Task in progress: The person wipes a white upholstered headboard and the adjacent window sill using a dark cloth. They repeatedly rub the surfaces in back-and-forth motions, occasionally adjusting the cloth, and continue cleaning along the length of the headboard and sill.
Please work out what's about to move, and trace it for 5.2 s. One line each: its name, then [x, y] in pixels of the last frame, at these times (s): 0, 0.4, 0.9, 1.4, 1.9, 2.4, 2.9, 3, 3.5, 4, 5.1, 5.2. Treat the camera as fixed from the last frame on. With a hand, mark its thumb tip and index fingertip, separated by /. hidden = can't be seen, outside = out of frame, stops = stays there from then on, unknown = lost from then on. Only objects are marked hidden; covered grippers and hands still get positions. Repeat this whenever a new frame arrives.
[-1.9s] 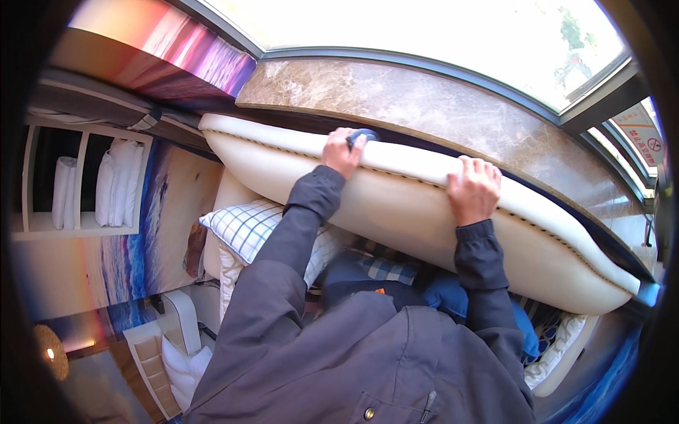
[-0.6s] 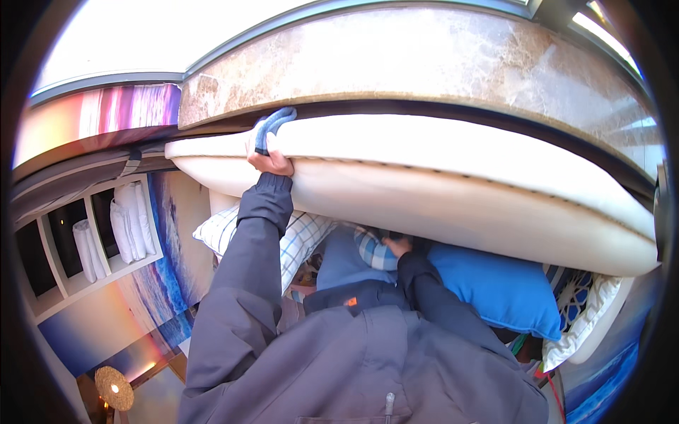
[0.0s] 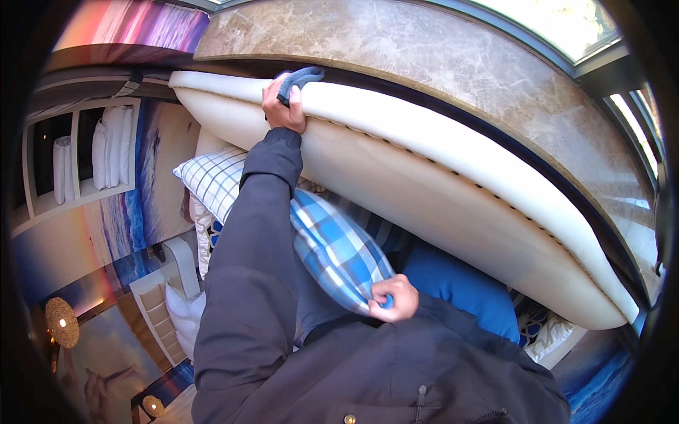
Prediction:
dark blue-gray cleaning cloth: [297, 82] [305, 79] [393, 98] [331, 84] [277, 74] [274, 76] [346, 87] [278, 103] [309, 130] [270, 120] [278, 118] [310, 129]
blue plaid pillow: [337, 252] [339, 227] [281, 203] stops
left hand: [297, 88]/[293, 76] [306, 86]/[302, 73] [393, 106]/[394, 87] [332, 88]/[330, 82] [288, 77]/[285, 74] [284, 83]/[285, 73] [345, 122]/[355, 89] [288, 129]/[290, 103] [321, 168]/[318, 129] [230, 163]/[228, 145] [248, 170]/[252, 157] [256, 169]/[262, 158]
right hand: [370, 302]/[386, 301] [387, 245]/[396, 242] [416, 101]/[422, 93] [436, 119]/[440, 105] [426, 112]/[433, 104] [428, 111]/[433, 101] [427, 106]/[433, 96] [425, 109]/[432, 96] [347, 133]/[342, 117] [270, 139]/[259, 116] [271, 134]/[268, 111] [301, 144]/[301, 118]

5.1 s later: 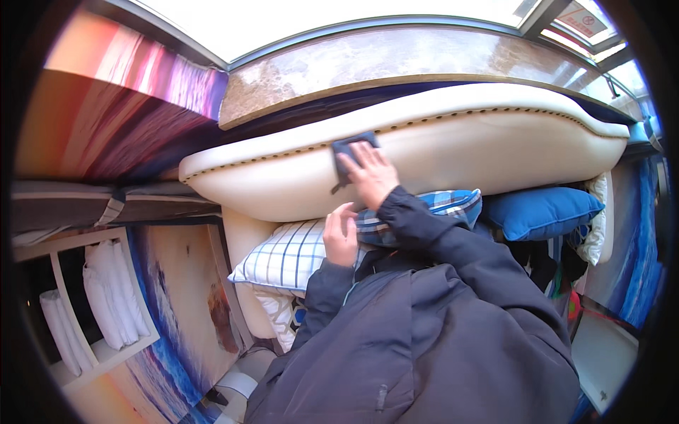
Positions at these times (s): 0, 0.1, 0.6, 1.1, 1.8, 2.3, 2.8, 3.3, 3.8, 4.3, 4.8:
dark blue-gray cleaning cloth: [355, 156] [403, 146] [338, 162] [341, 166] [326, 166] [439, 149] [417, 146] [341, 166] [481, 130] [329, 164] [437, 141]
left hand: [350, 220]/[350, 204] [361, 213]/[363, 198] [336, 224]/[335, 211] [336, 222]/[337, 213] [332, 206]/[333, 200] [338, 200]/[338, 192] [338, 214]/[340, 207] [335, 221]/[334, 214] [377, 187]/[381, 178] [343, 225]/[344, 215] [376, 216]/[377, 207]
right hand: [353, 176]/[343, 153] [397, 165]/[390, 141] [343, 176]/[326, 156] [349, 185]/[328, 166] [326, 190]/[314, 164] [441, 171]/[425, 141] [424, 171]/[406, 147] [346, 190]/[322, 171] [481, 151]/[471, 121] [327, 184]/[313, 163] [433, 164]/[422, 130]

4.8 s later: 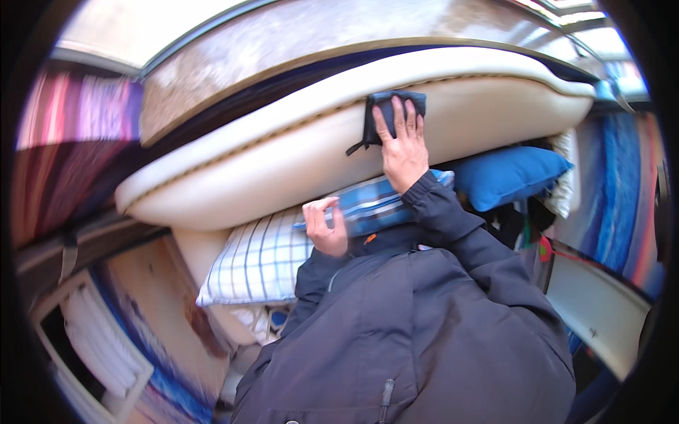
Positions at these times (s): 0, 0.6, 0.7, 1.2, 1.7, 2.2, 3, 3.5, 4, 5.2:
dark blue-gray cleaning cloth: [394, 117] [373, 123] [426, 111] [383, 112] [353, 122] [277, 156] [265, 159] [399, 118] [421, 105] [449, 91]
left hand: [334, 208]/[333, 199] [302, 219]/[301, 212] [306, 204]/[306, 196] [302, 197]/[301, 182] [319, 202]/[321, 187] [303, 228]/[298, 216] [290, 239]/[290, 234] [313, 214]/[315, 211] [317, 210]/[319, 207] [346, 181]/[352, 176]
right hand: [390, 142]/[375, 106] [379, 147]/[358, 116] [425, 133]/[414, 99] [383, 136]/[374, 110] [354, 145]/[340, 123] [280, 180]/[259, 160] [269, 184]/[252, 158] [393, 136]/[386, 109] [415, 129]/[408, 100] [428, 107]/[448, 79]

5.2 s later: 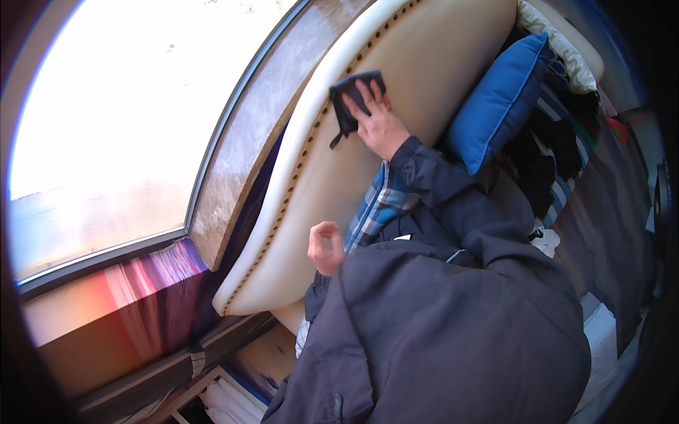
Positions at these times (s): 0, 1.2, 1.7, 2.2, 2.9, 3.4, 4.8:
dark blue-gray cleaning cloth: [356, 101] [356, 140] [347, 191] [338, 224] [347, 218] [373, 164] [302, 256]
left hand: [333, 230]/[332, 225] [346, 239]/[341, 229] [351, 248]/[345, 240] [346, 267]/[339, 262] [346, 264]/[339, 260] [338, 259]/[328, 254] [334, 285]/[321, 283]
right hand: [357, 125]/[342, 97] [357, 150]/[361, 116] [345, 194]/[349, 186] [341, 225]/[346, 216] [351, 217]/[354, 214] [374, 164]/[375, 161] [299, 260]/[298, 258]

